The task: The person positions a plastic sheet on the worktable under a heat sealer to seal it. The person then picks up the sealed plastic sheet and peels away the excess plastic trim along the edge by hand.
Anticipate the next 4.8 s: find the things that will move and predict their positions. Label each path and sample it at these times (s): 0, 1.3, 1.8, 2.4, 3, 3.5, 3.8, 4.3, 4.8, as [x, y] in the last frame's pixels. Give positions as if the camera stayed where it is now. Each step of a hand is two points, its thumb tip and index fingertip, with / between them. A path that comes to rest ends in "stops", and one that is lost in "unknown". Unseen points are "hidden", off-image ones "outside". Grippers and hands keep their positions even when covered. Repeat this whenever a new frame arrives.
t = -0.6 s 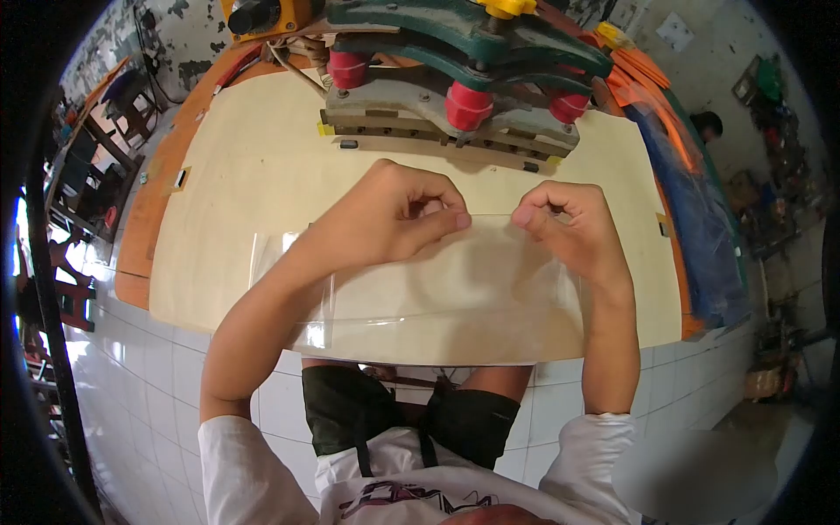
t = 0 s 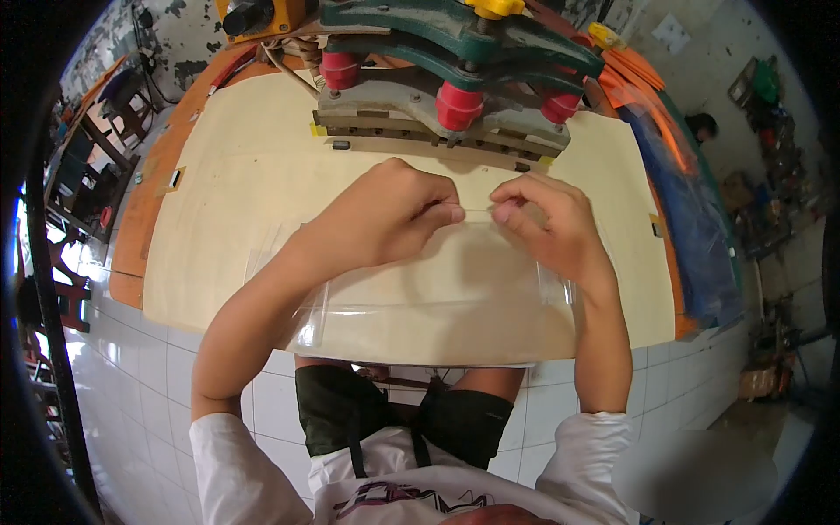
clear plastic sheet: [428, 289] [440, 279] [437, 281] [433, 281] [419, 270] [408, 266] stops
left hand: [455, 214]/[442, 216] [440, 206]/[434, 208] [437, 212]/[428, 210] [427, 209]/[424, 210] [384, 182]/[373, 186] [364, 175]/[367, 179] [362, 181]/[374, 179] [376, 183]/[380, 186] [376, 182]/[374, 187]
right hand: [498, 206]/[506, 204] [492, 202]/[500, 209] [480, 209]/[490, 213] [476, 212]/[484, 216] [495, 202]/[500, 214] [503, 197]/[508, 211] stops

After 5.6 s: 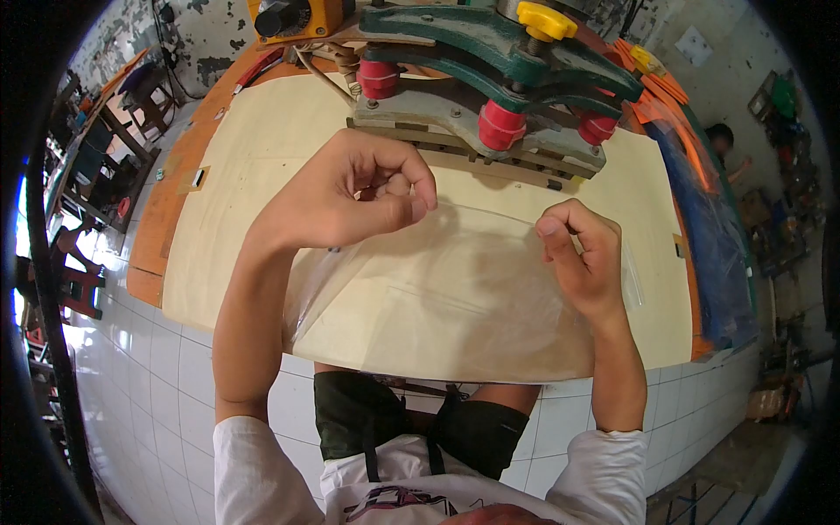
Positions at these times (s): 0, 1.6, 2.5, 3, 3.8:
left hand: [415, 212]/[418, 209] [422, 215]/[422, 213] [415, 215]/[418, 211] [403, 224]/[414, 217] [413, 197]/[406, 196]

